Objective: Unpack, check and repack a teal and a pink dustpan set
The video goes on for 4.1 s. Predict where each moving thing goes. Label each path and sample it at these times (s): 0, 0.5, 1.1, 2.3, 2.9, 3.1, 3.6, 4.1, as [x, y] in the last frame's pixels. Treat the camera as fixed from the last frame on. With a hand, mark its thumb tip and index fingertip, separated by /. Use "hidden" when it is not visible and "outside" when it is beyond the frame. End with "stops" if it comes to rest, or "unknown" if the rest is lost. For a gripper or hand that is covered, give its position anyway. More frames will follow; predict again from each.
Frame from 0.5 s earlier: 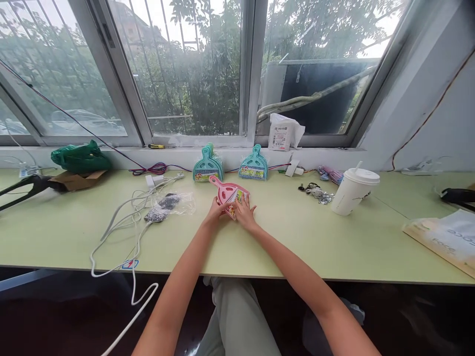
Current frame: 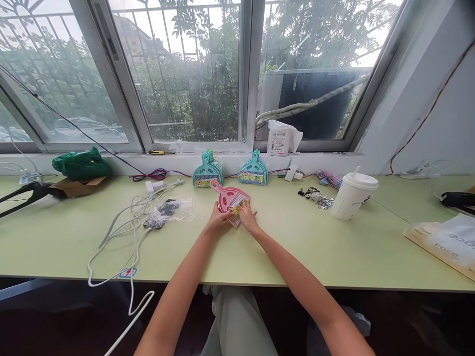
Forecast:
pink dustpan and brush set: [231, 200] [233, 199] [238, 202] [242, 211] [236, 210] [236, 204] [240, 195] [241, 193]
colorful paper label card: [238, 205] [241, 204] [244, 204] [251, 210] [242, 211] [242, 207] [245, 201] [246, 200]
clear plastic bag: [172, 211] [172, 211] [172, 211] [203, 204] [210, 201] [219, 191] [235, 196] [238, 197]
left hand: [235, 213]/[227, 201] [235, 211]/[230, 196] [223, 206]/[220, 201] [209, 207]/[209, 210] [220, 205]/[222, 204] [225, 202]/[220, 195] [239, 207]/[241, 201] [233, 203]/[238, 199]
right hand: [237, 204]/[234, 204] [241, 207]/[245, 201] [245, 206]/[246, 203] [254, 211]/[252, 208] [244, 210]/[246, 205] [243, 206]/[246, 202] [245, 202]/[249, 200] [247, 202]/[250, 199]

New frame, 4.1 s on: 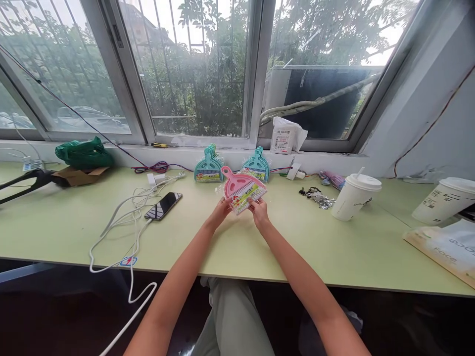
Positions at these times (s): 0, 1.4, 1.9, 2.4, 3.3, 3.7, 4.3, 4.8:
pink dustpan and brush set: [243, 189] [242, 195] [243, 193] [251, 179] [257, 166] stops
colorful paper label card: [247, 196] [242, 201] [243, 201] [249, 186] [255, 173] [257, 170] [257, 169] [256, 174]
clear plastic bag: [240, 192] [243, 197] [243, 195] [250, 177] [256, 162] stops
left hand: [235, 198]/[239, 194] [231, 198]/[227, 194] [226, 203]/[226, 201] [221, 196]/[224, 195] [226, 190]/[230, 189] [246, 181]/[252, 180] [246, 172]/[248, 166] [248, 176]/[241, 165]
right hand: [248, 198]/[251, 195] [255, 202]/[257, 198] [256, 200]/[260, 199] [264, 189]/[266, 185] [268, 174]/[270, 173] [269, 173]/[272, 172] [268, 172]/[271, 169] [267, 173]/[276, 167]

